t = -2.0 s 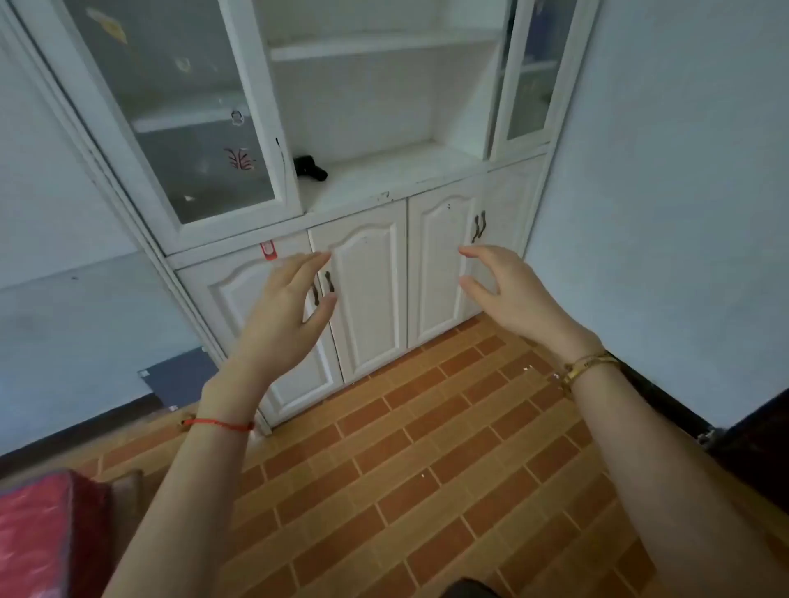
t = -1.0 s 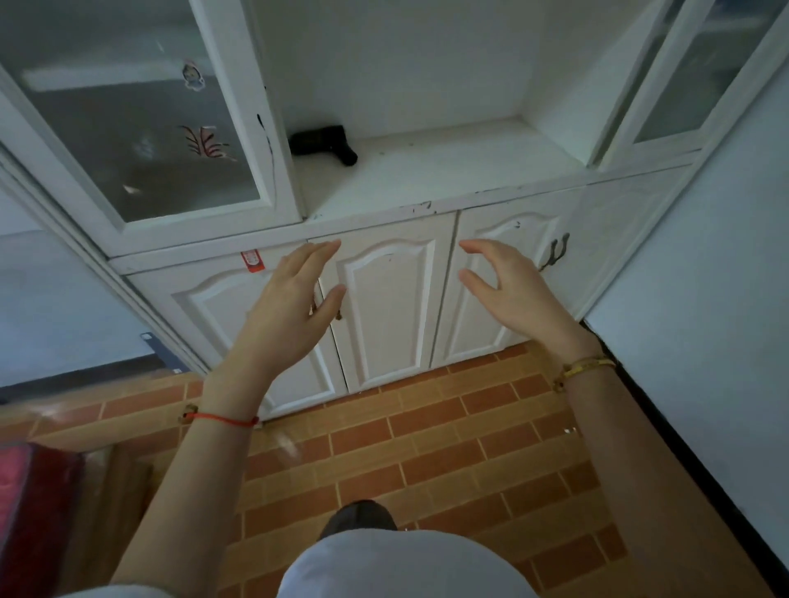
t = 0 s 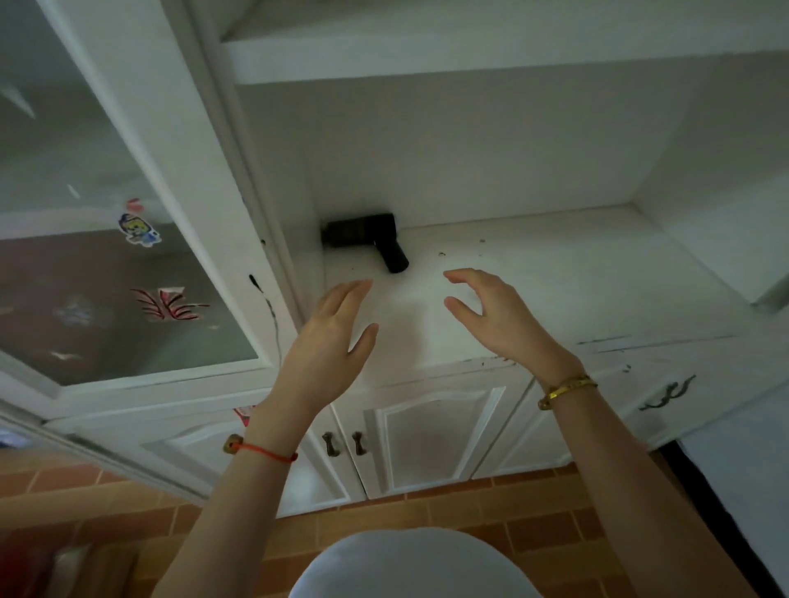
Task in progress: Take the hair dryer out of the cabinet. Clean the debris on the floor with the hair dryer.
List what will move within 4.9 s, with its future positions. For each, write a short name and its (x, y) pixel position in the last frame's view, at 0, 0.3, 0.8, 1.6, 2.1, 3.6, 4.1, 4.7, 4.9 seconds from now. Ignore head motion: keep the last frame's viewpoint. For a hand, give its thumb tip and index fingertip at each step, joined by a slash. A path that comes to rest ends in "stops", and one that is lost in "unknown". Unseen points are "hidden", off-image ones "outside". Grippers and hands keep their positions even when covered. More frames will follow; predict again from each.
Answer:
black hair-dryer-shaped handheld vacuum: (371, 232) (371, 232) (372, 230) (388, 232) (436, 258) outside outside outside outside
left hand: (374, 324)/(366, 280) (370, 311)/(360, 270) (379, 290)/(353, 259) (368, 253)/(349, 266) (399, 255)/(395, 261) outside outside outside outside
right hand: (448, 299)/(446, 273) (428, 284)/(426, 264) (388, 246)/(402, 245) (399, 252)/(413, 259) (451, 293)/(465, 289) outside outside outside outside

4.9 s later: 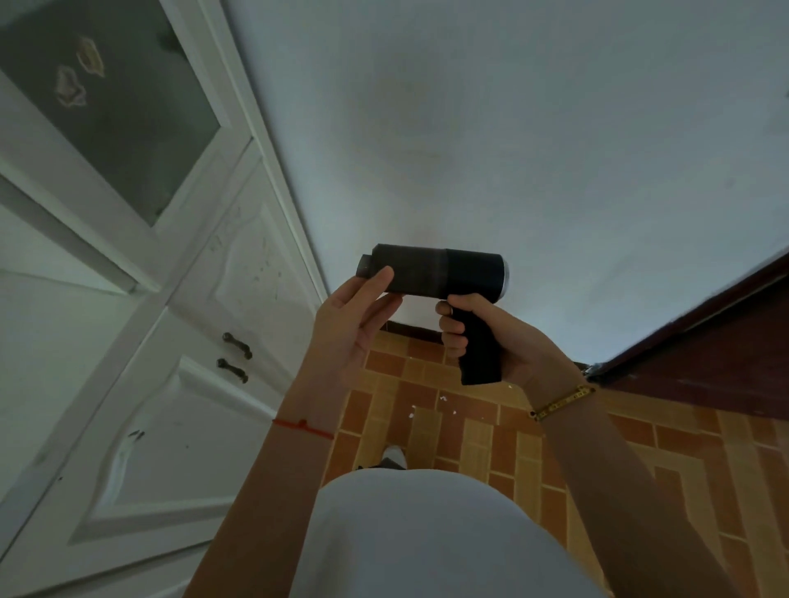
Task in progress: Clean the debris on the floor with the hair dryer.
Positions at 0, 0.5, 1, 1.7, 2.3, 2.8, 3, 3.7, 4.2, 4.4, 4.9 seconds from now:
black hair-dryer-shaped handheld vacuum: (450, 277) (409, 224) (397, 218) (380, 282) (376, 344) (361, 349) (358, 349) (380, 358) (402, 355) (404, 359) (422, 351)
left hand: (387, 277)/(390, 267) (351, 225)/(355, 220) (345, 226)/(345, 224) (340, 305)/(325, 306) (350, 376)/(343, 366) (352, 383)/(344, 372) (355, 386)/(347, 375) (365, 389)/(357, 376) (384, 389)/(376, 373) (389, 389)/(381, 371) (392, 393)/(383, 371)
right hand: (442, 302)/(444, 316) (400, 246)/(404, 258) (392, 238)/(391, 249) (372, 287)/(380, 300) (372, 351)/(379, 356) (357, 355)/(364, 357) (355, 355)/(361, 357) (377, 364)/(384, 367) (396, 361)/(403, 357) (399, 364)/(405, 363) (414, 355)/(423, 350)

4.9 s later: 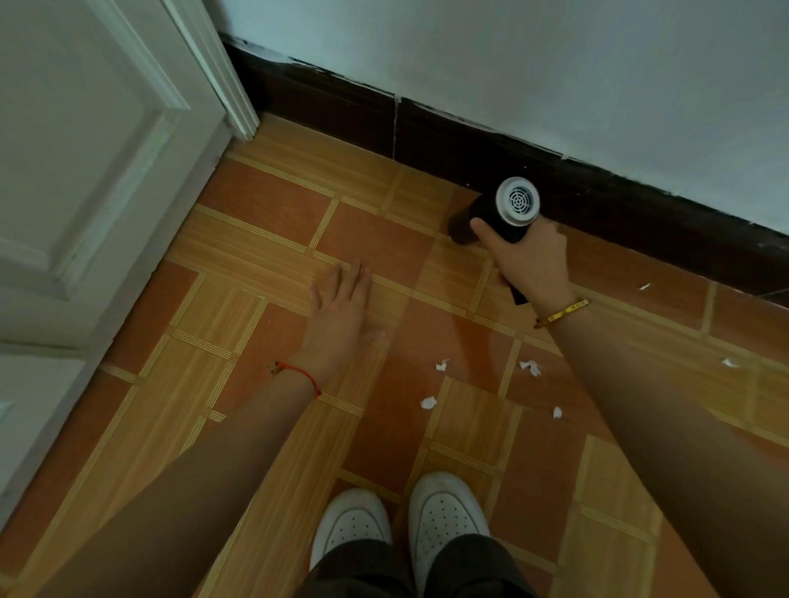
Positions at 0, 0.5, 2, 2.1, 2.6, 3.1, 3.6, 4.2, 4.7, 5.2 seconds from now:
black hair-dryer-shaped handheld vacuum: (501, 212) (468, 227) (473, 352) (473, 360) (551, 338) (589, 335) (600, 355) (612, 375) (633, 336) (689, 326)
left hand: (382, 328)/(364, 262) (384, 328)/(363, 264) (413, 353)/(413, 296) (415, 348)/(414, 295) (454, 339)/(454, 290) (489, 340)/(487, 292) (499, 343)/(500, 296) (496, 341)/(497, 297) (518, 339)/(516, 292) (563, 333)/(563, 285)
right hand: (473, 218)/(499, 213) (449, 241)/(471, 242) (463, 381)/(467, 340) (463, 389)/(467, 350) (531, 360)/(541, 332) (569, 353)/(586, 331) (576, 373)/(593, 346) (596, 398)/(613, 373) (608, 345)/(633, 329) (664, 332)/(686, 324)

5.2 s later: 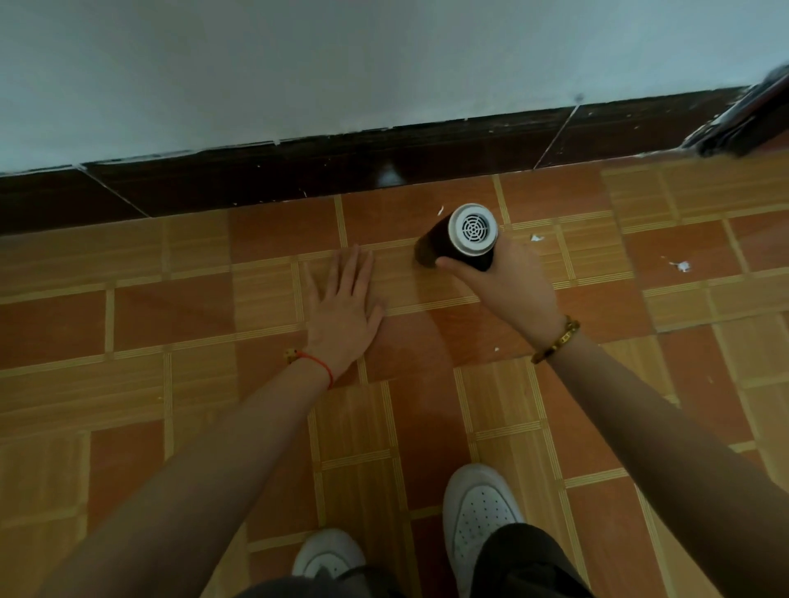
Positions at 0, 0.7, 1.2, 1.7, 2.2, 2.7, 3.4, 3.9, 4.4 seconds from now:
black hair-dryer-shaped handheld vacuum: (460, 239) (484, 194) (504, 235) (588, 224) (569, 275) (567, 325) (683, 263) (736, 258) (779, 270)
left hand: (385, 296)/(366, 252) (400, 301)/(366, 252) (413, 308)/(388, 258) (462, 310)/(452, 265) (460, 308)/(452, 264) (490, 311)/(476, 261) (559, 308)/(561, 241) (592, 322)/(592, 238) (593, 324)/(591, 240)
right hand: (438, 258)/(464, 235) (455, 209)/(492, 181) (480, 254)/(508, 233) (560, 235)/(599, 213) (551, 298)/(566, 281) (553, 347)/(567, 340) (656, 265)/(696, 261) (708, 254)/(740, 262) (751, 264)/(782, 278)

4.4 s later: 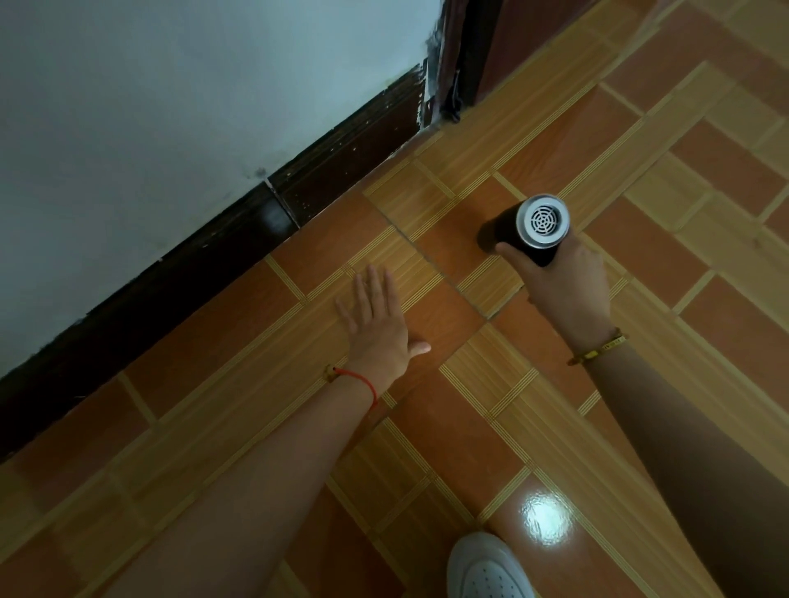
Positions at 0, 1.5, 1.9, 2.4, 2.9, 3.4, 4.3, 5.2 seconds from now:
black hair-dryer-shaped handheld vacuum: (529, 228) (630, 314) (584, 261) (489, 197) (429, 158) (393, 158) (369, 205) (358, 406)
left hand: (431, 345)/(382, 270) (498, 340)/(460, 277) (446, 326)/(404, 268) (418, 315)/(365, 265) (418, 315)/(365, 265) (419, 315)/(364, 265) (368, 341)/(321, 295) (312, 413)/(263, 369)
right hand: (497, 242)/(543, 225) (600, 332)/(630, 332) (554, 277)/(585, 269) (462, 214)/(494, 191) (405, 176)/(438, 172) (371, 179)/(405, 142) (345, 232)/(376, 192) (355, 442)/(356, 392)

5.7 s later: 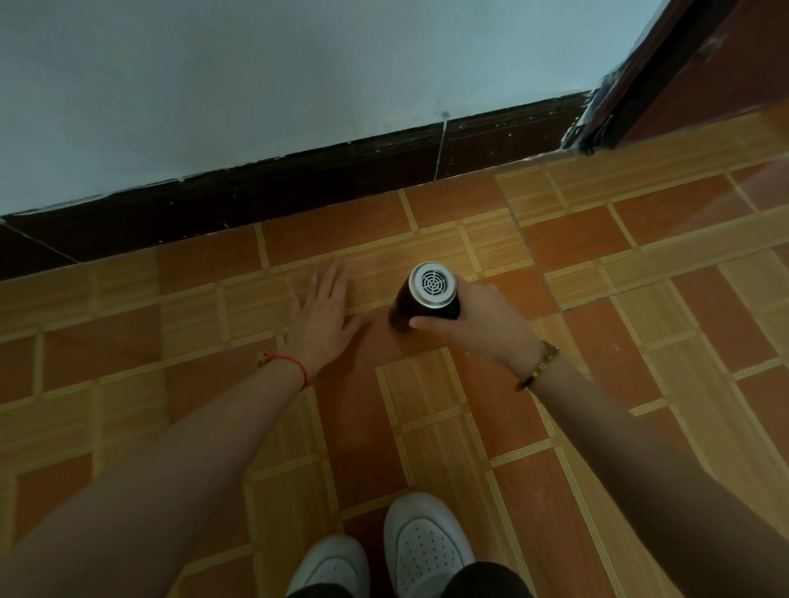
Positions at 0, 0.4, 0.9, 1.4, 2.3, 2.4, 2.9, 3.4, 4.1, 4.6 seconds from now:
black hair-dryer-shaped handheld vacuum: (427, 296) (367, 254) (274, 269) (200, 309) (20, 447) (3, 452) outside outside outside outside
left hand: (369, 309)/(345, 260) (288, 319)/(253, 277) (235, 352)/(181, 317) (190, 381)/(130, 350) (33, 572)/outside outside outside outside outside outside
right hand: (410, 319)/(425, 275) (348, 276)/(374, 239) (257, 294)/(281, 249) (193, 340)/(200, 288) (14, 488)/(14, 423) outside/(1, 425) outside outside outside outside

